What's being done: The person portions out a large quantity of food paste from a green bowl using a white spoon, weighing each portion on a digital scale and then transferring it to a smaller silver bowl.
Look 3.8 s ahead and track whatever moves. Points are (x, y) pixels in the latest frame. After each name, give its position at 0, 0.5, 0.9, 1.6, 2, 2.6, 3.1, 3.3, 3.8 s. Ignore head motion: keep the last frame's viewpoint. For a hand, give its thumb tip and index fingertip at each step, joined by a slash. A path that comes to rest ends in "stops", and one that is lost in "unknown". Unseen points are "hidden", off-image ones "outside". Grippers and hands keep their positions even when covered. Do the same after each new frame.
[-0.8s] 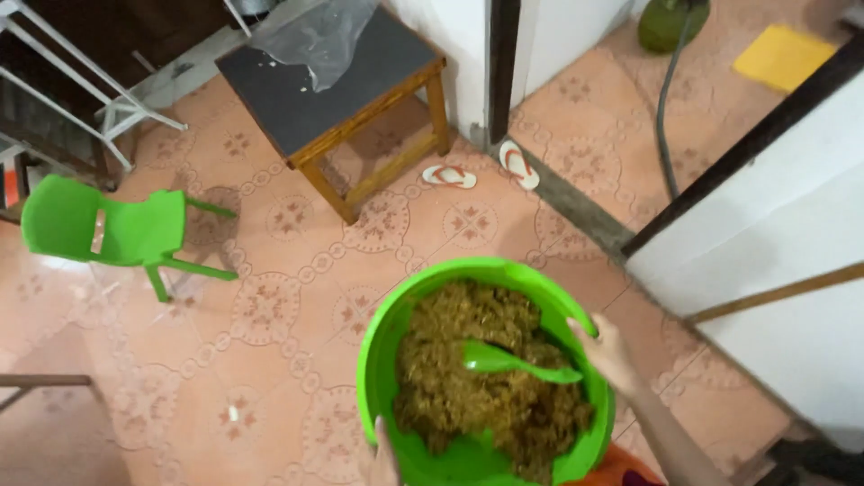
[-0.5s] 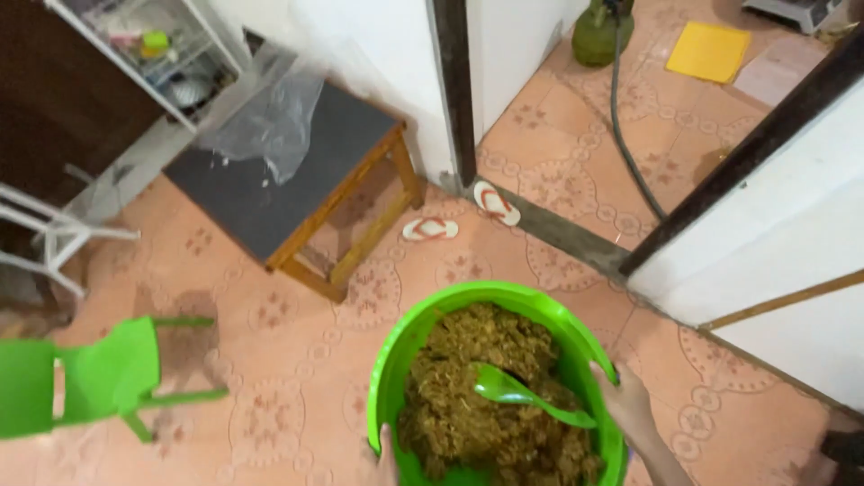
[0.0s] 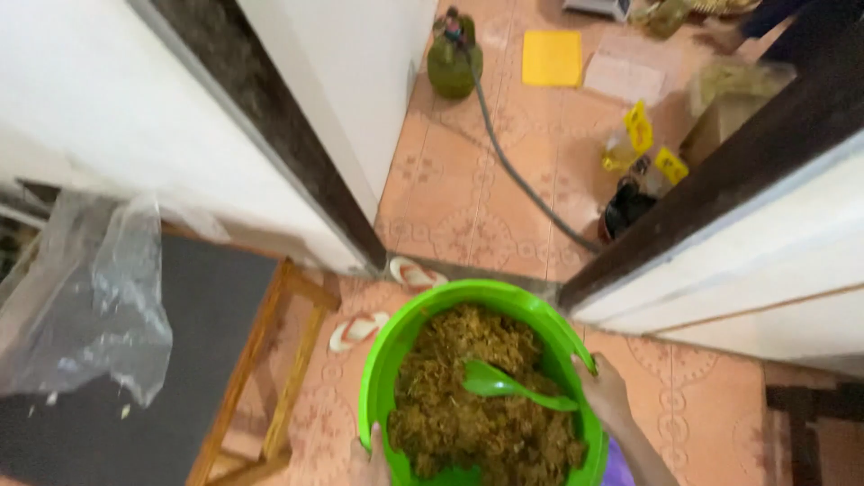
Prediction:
green bowl of food paste with green spoon: (483, 398) (489, 258) (493, 212) (488, 202) (487, 199) (480, 203) (485, 244) (492, 280) (477, 428)
left hand: (375, 430)/(376, 457) (410, 225)/(401, 235) (428, 166)/(414, 182) (417, 163)/(406, 184) (415, 164)/(404, 185) (408, 167)/(399, 187) (422, 195)/(406, 202) (442, 215)/(430, 215) (501, 319)/(503, 305)
right hand: (574, 362)/(582, 375) (583, 264)/(588, 277) (573, 228)/(571, 246) (570, 206)/(586, 217) (571, 199)/(578, 214) (565, 204)/(569, 219) (568, 263)/(575, 278) (569, 324)/(568, 340) outside

